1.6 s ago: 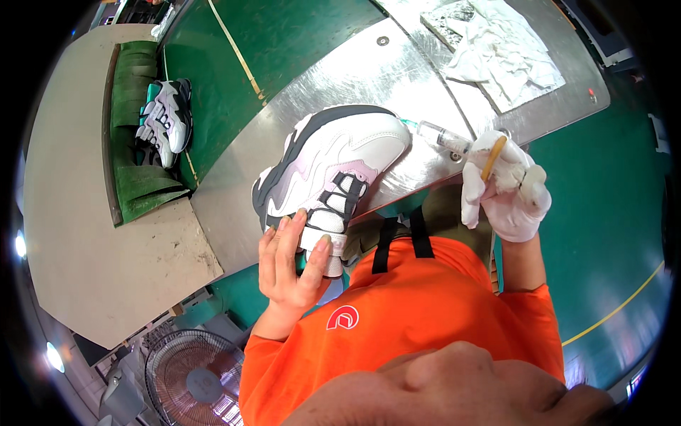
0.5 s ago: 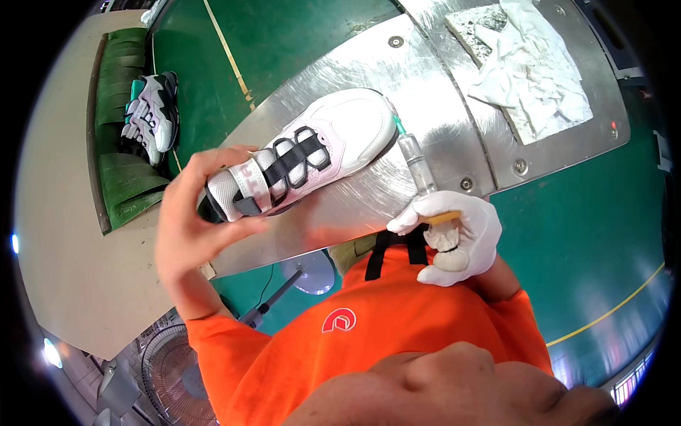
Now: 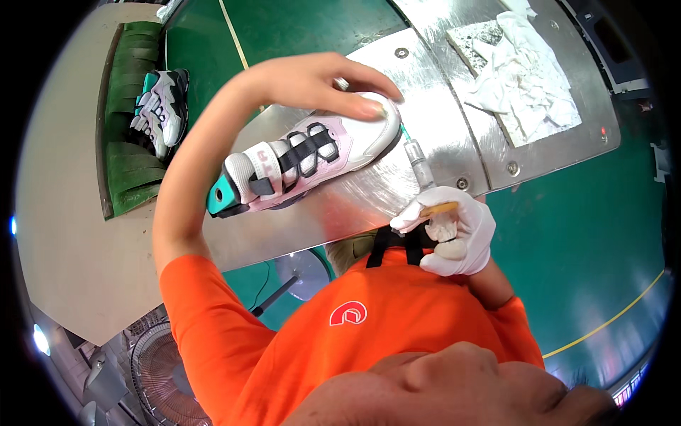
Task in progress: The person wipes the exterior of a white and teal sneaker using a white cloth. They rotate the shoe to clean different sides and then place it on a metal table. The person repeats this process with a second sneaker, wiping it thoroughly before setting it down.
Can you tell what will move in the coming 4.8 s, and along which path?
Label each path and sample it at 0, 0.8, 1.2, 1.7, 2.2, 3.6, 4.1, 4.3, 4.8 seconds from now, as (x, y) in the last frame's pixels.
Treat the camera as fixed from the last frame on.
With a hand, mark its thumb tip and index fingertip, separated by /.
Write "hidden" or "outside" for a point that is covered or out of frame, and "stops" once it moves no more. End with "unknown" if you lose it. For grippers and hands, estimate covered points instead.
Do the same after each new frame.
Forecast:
white, pink and teal sneaker: (309, 154) (207, 195) (210, 202) (298, 253) (307, 232) (186, 99) (183, 105) stops
clear syringe with teal tip: (419, 165) (225, 158) (305, 43) hidden hidden hidden hidden hidden hidden
left hand: (373, 113)/(390, 94) (150, 145)/(171, 96) (191, 120)/(186, 71) (378, 173)/(308, 15) (390, 161)/(363, 13) (190, 116)/(200, 120) (187, 120)/(196, 125) (187, 123)/(188, 140) (180, 126)/(178, 145)
right hand: (417, 259)/(418, 200) (324, 267)/(255, 192) (448, 262)/(375, 75) unknown

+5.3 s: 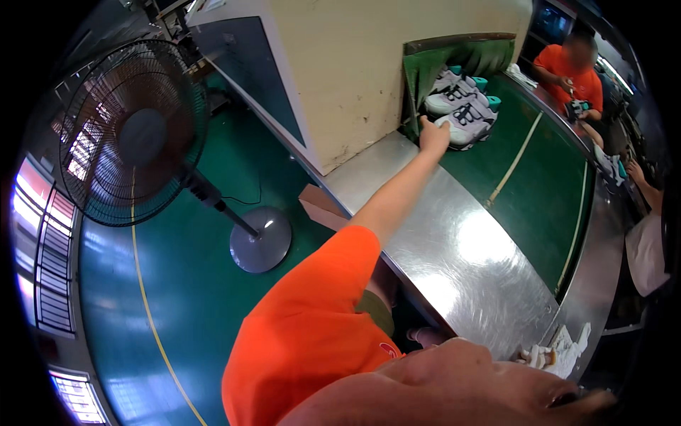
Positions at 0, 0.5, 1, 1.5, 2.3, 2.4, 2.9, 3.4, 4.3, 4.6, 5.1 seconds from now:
white, pink and teal sneaker: (469, 121) (467, 122) (450, 117) (453, 117) (454, 116) (457, 113) (461, 120) stops
white, pink and teal sneaker: hidden hidden hidden hidden (599, 156) (599, 156) (599, 156) (580, 201) (585, 317) (571, 315) (573, 315)
clear syringe with teal tip: hidden hidden hidden (548, 339) (550, 335) (550, 335) (544, 354) (541, 371) (546, 361) (531, 370) (528, 346)
left hand: (446, 123)/(421, 114) (443, 125)/(419, 115) (423, 111)/(406, 108) (432, 115)/(412, 109) (438, 119)/(415, 108) (438, 119)/(412, 106) (491, 184)/(500, 159) (589, 189)/(578, 159) (457, 307)/(467, 310) (448, 307)/(463, 311) (454, 302)/(475, 302)
right hand: (535, 347)/(550, 347) (536, 351)/(553, 353) (538, 349)/(549, 350) (528, 345)/(547, 347) (529, 345)/(543, 349) (529, 346)/(543, 349) (523, 357)/(545, 359) (509, 367)/(531, 371) (516, 375)/(534, 366) (525, 393)/(528, 376) (544, 403)/(525, 363)

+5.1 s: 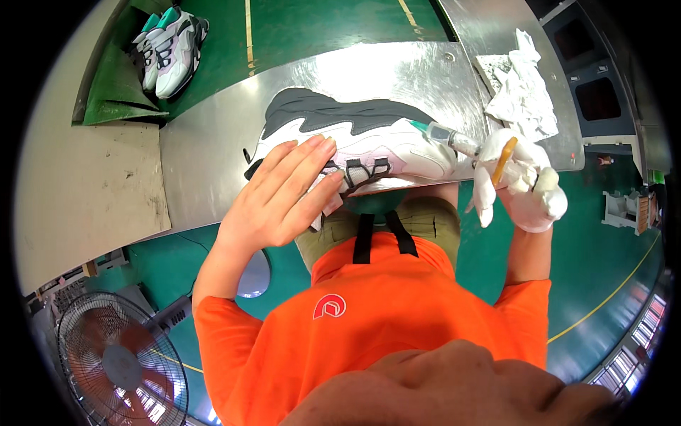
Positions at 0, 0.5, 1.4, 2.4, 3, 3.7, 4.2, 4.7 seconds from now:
white, pink and teal sneaker: (351, 142) (450, 106) (463, 127) (475, 115) (449, 57) (394, 85) (375, 95) (297, 97)
clear syringe with teal tip: (452, 140) (479, 142) (484, 160) (480, 162) (447, 136) (449, 133) (466, 54) (352, 30)
left hand: (322, 186)/(332, 169) (326, 183)/(344, 172) (336, 193)/(350, 182) (335, 182)/(353, 156) (336, 122)/(341, 68) (430, 96)/(423, 92) (359, 10)/outside (209, 28)/(242, 18)
right hand: (551, 202)/(476, 154) (553, 202)/(496, 158) (548, 230)/(494, 184) (482, 260)/(485, 192) (438, 220)/(447, 165) (446, 213)/(448, 161) (530, 226)/(489, 105) (427, 111)/(377, 44)

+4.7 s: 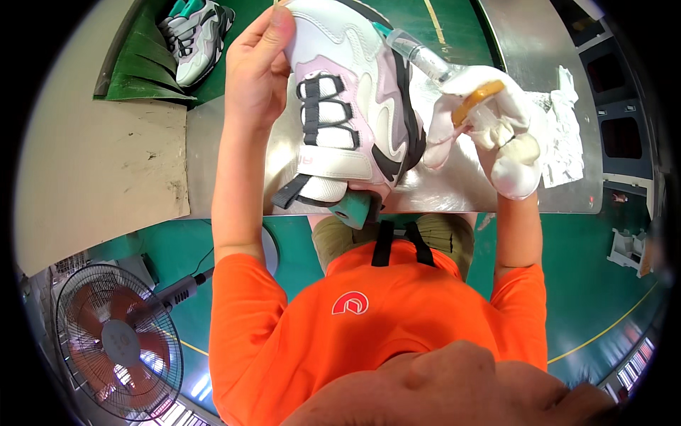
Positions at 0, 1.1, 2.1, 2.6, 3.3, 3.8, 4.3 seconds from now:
white, pink and teal sneaker: (349, 112) (345, 108) (477, 212) (473, 167) (231, 23) (217, 36) (217, 36)
clear syringe with teal tip: (422, 59) (416, 95) hidden hidden hidden hidden hidden
left hand: (260, 17)/(295, 11) (272, 30)/(307, 34) (562, 175)/(554, 47) (545, 145)/(543, 66) (211, 55)/(214, 58) (183, 275)/(183, 277) (170, 288)/(176, 291)
right hand: (481, 162)/(442, 77) (493, 162)/(440, 114) unknown

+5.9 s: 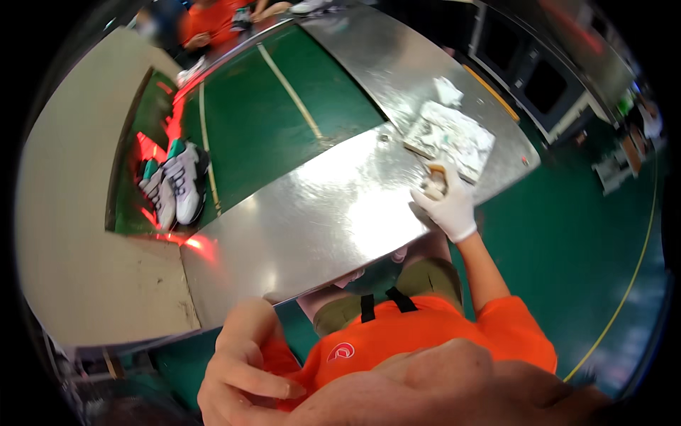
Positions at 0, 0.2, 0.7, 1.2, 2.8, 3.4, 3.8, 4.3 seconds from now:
clear syringe with teal tip: (426, 166) (429, 166) (421, 164) (424, 158) (426, 152) (418, 184) (402, 151) (434, 159)
left hand: outside outside (331, 198)/(339, 192) (329, 194)/(335, 186) unknown
right hand: (412, 190)/(428, 167) (417, 191)/(432, 164) (417, 197)/(427, 172) (417, 191)/(428, 164) (427, 175)/(439, 154) (467, 200)/(438, 190) (438, 159)/(428, 161) (436, 182)/(436, 180)

